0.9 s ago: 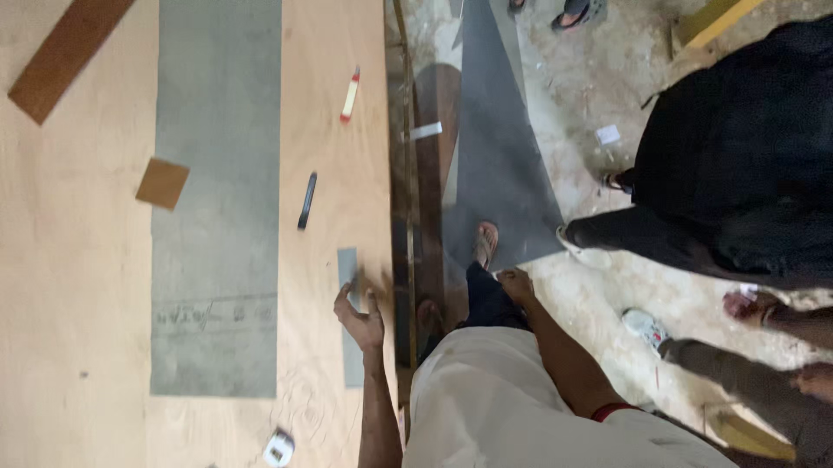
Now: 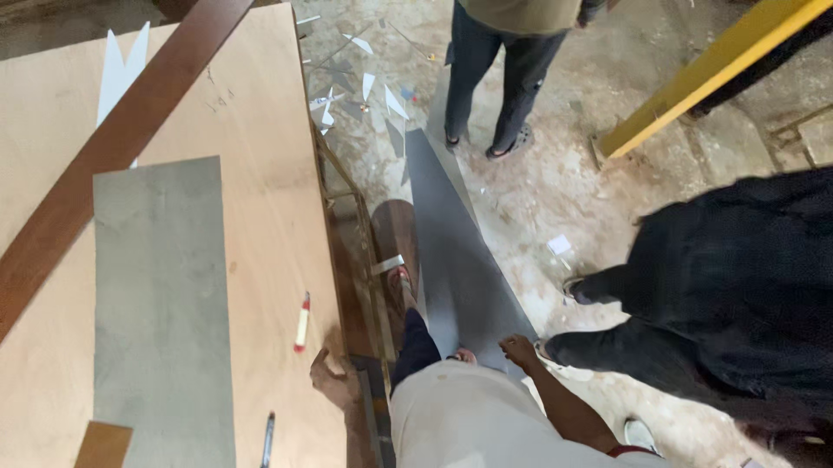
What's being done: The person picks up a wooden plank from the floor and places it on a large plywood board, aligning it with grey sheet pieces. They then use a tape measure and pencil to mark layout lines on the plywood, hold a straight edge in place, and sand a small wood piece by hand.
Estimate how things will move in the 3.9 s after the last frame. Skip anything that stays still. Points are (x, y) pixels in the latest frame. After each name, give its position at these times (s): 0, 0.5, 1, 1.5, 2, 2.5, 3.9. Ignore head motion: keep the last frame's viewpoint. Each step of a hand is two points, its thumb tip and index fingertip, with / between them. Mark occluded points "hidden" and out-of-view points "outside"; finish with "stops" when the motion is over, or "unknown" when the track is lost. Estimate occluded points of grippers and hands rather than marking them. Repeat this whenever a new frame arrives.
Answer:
left hand: (341, 352)/(325, 347) (321, 211)/(309, 198) (327, 130)/(318, 119) (344, 73)/(337, 63) (356, 21)/(355, 13) (371, 83)/(371, 87) (386, 128)/(389, 127)
right hand: (491, 336)/(496, 346) (454, 230)/(454, 235) (452, 176)/(449, 182) (453, 84)/(454, 93) (422, 119)/(427, 126) (417, 130)/(415, 136) (410, 203)/(408, 207)

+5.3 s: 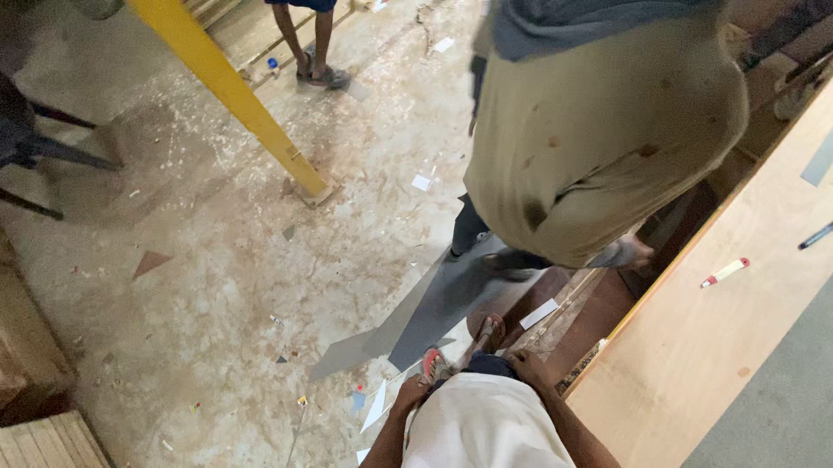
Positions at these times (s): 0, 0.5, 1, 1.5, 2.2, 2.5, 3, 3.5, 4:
large grey-green laminate sheet: (787, 396) (787, 396) (787, 396) (787, 396) (787, 396) (787, 396) (787, 396) (823, 419) outside
left hand: (438, 378)/(435, 378) (456, 366)/(450, 362) (469, 291)/(465, 292) (523, 250)/(521, 248) (574, 314)/(576, 311) (567, 298)/(567, 296) (558, 297)/(556, 293) (592, 280)/(598, 273) (746, 238)/(761, 226)
right hand: (502, 348)/(503, 346) (559, 335)/(565, 331) (680, 380)/(719, 408) (661, 404)/(690, 436) outside outside outside outside (659, 438)/outside

